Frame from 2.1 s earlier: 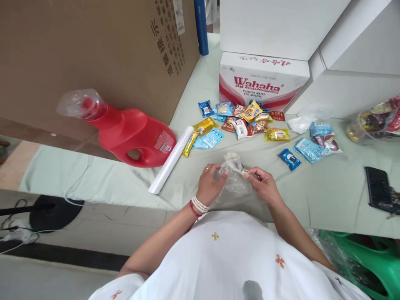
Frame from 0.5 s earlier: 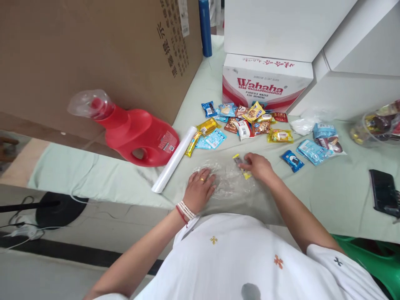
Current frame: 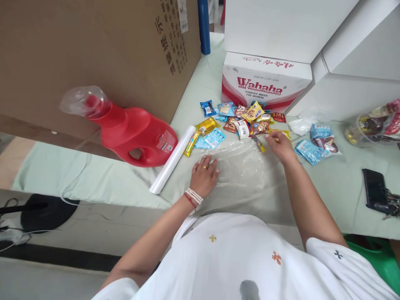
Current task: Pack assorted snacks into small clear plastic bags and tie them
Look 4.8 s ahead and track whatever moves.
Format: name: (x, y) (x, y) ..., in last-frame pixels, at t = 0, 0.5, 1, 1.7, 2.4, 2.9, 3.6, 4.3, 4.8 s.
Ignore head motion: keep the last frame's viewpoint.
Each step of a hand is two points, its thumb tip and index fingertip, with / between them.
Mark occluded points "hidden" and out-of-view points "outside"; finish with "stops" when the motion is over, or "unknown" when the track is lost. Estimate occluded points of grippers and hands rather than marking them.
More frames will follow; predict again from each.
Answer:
clear plastic wrap sheet: (241, 167) (241, 167) (241, 167) (241, 167) (241, 167) (241, 167) (241, 167) (241, 167) (245, 177)
light blue snack packet: (215, 137) (215, 137) (221, 140) (205, 136) (214, 108) (227, 102) (268, 140) (241, 172) (237, 167)
left hand: (216, 171)/(217, 161) (221, 184)/(224, 170) (224, 188)/(225, 173) (224, 188)/(225, 173) unknown
right hand: (264, 137)/(267, 140) (276, 176)/(275, 176) (223, 142)/(220, 136) (205, 136)/(207, 134) (214, 111)/(218, 108) (226, 103)/(230, 99) (266, 141)/(266, 132) (248, 172)/(243, 166) (254, 202)/(249, 186)

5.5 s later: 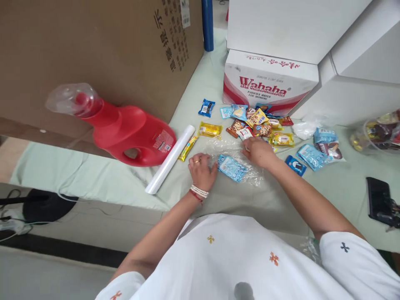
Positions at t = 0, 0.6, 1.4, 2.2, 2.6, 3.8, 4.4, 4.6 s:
clear plastic wrap sheet: (234, 167) (225, 168) (233, 169) (274, 165) (310, 144) (293, 154) stops
light blue snack packet: (232, 167) (224, 166) (231, 167) (274, 164) (310, 144) (293, 154) stops
clear plastic wrap sheet: hidden hidden hidden hidden hidden (256, 167) (244, 168) (248, 170)
clear plastic wrap sheet: hidden hidden hidden hidden hidden (256, 167) (243, 169) (231, 165)
left hand: (215, 161)/(210, 157) (212, 160)/(211, 158) (225, 169)/(225, 164) (255, 197)/(257, 173) (214, 186)/(210, 175) (257, 172)/(251, 176) (238, 171)/(238, 174) (226, 165)/(225, 167)
right hand: (242, 152)/(243, 149) (232, 174)/(222, 171) (246, 173)/(246, 171) (286, 164)/(287, 159) (324, 143)/(329, 144) (262, 167)/(261, 166) (259, 166)/(258, 161) (249, 172)/(247, 172)

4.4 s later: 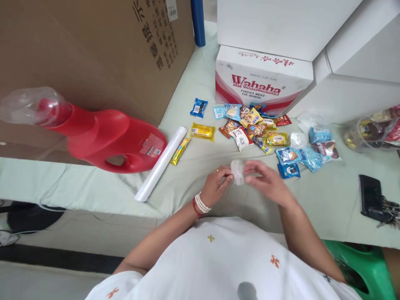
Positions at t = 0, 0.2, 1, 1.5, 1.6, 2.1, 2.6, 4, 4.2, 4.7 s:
clear plastic wrap sheet: (238, 172) (242, 174) (271, 165) (271, 165) (271, 165) (271, 165) (274, 157) (214, 158) (214, 158) (230, 167)
clear plastic wrap sheet: (238, 172) (224, 169) (233, 171) (232, 180) (228, 177) (225, 185) (216, 188) (204, 184) (189, 178) (189, 178)
left hand: (232, 175)/(232, 179) (220, 169)/(219, 170) (228, 168)/(224, 172) (232, 173)/(228, 176) (230, 174)/(225, 176) (226, 175)/(220, 178) (213, 178)/(207, 181) (211, 161)/(210, 157) (212, 166)/(215, 164) (228, 172)/(224, 176)
right hand: (254, 170)/(252, 164) (243, 176)/(241, 176) (252, 176)/(254, 176) (239, 186)/(240, 178) (239, 181)/(236, 179) (239, 181)/(239, 181) (274, 162)/(271, 158) (241, 170)/(242, 172) (225, 171)/(224, 164) (240, 172)/(239, 174)

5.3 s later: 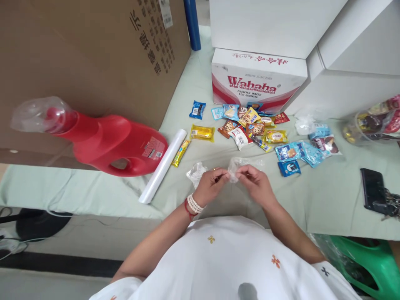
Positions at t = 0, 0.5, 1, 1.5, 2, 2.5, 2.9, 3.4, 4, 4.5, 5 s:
white and red snack packet: (240, 137) (240, 137) (240, 137) (240, 137) (240, 137) (240, 137) (240, 137) (240, 137) (240, 137) (236, 133) (251, 171)
clear plastic wrap sheet: (236, 168) (239, 166) (236, 165) (232, 166) (235, 171) (236, 165) (238, 182) (249, 178) (246, 175) (251, 184) (251, 184)
left hand: (231, 174)/(230, 181) (227, 178)/(229, 180) (223, 168)/(226, 174) (222, 169)/(225, 174) (222, 165)/(216, 165) (233, 163)/(229, 154) (214, 176)/(214, 170) (228, 163)/(226, 171) (218, 159)/(213, 154) (237, 179)/(239, 166) (236, 180)/(237, 164)
right hand: (238, 175)/(238, 175) (257, 177)/(261, 164) (256, 193)/(254, 195) (241, 175)/(239, 177) (251, 181)/(250, 184) (246, 160)/(245, 158) (264, 184)/(264, 187) (272, 185)/(271, 188) (273, 171)/(273, 174) (235, 137)/(243, 133) (254, 173)/(252, 162)

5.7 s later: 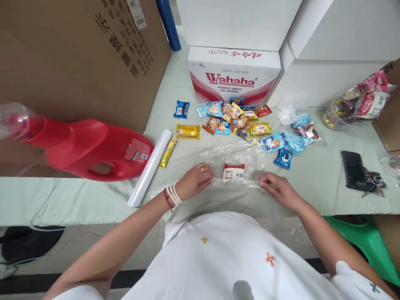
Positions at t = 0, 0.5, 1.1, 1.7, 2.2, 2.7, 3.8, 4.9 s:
white and red snack packet: (234, 173) (234, 173) (229, 170) (237, 170) (238, 168) (231, 168) (286, 122) (285, 122)
clear plastic wrap sheet: (234, 168) (230, 160) (221, 168) (238, 167) (242, 167) (231, 167) (286, 121) (285, 122)
clear plastic wrap sheet: (162, 190) (162, 190) (162, 190) (162, 190) (162, 190) (162, 190) (175, 180) (184, 177)
left hand: (214, 179)/(213, 183) (215, 158)/(205, 140) (206, 172)/(208, 173) (232, 164)/(237, 165) (236, 169)/(235, 153) (232, 163)/(230, 156) (176, 182)/(173, 181) (185, 184)/(183, 184)
right hand: (260, 182)/(260, 186) (236, 147)/(235, 138) (239, 178)/(224, 174) (241, 181)/(226, 176) (252, 171)/(249, 171) (232, 176)/(230, 166) (299, 120)/(301, 116) unknown

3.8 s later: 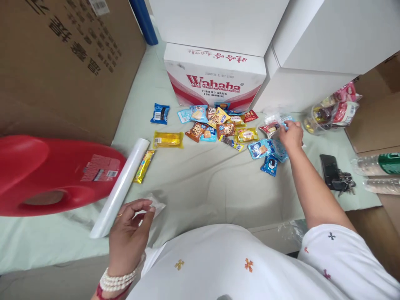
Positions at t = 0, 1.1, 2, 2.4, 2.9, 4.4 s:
clear plastic wrap sheet: (153, 206) (161, 201) (173, 194) (213, 187) (215, 182) (225, 176)
dark blue snack packet: (270, 166) (270, 166) (270, 167) (258, 172) stops
clear plastic tub of snacks: (329, 113) hidden (322, 119) stops
left hand: (155, 205)/(152, 203) (167, 205)/(164, 205) (171, 199)/(175, 194) (211, 188)/(209, 178) (198, 185)/(193, 175) (206, 191)/(206, 193)

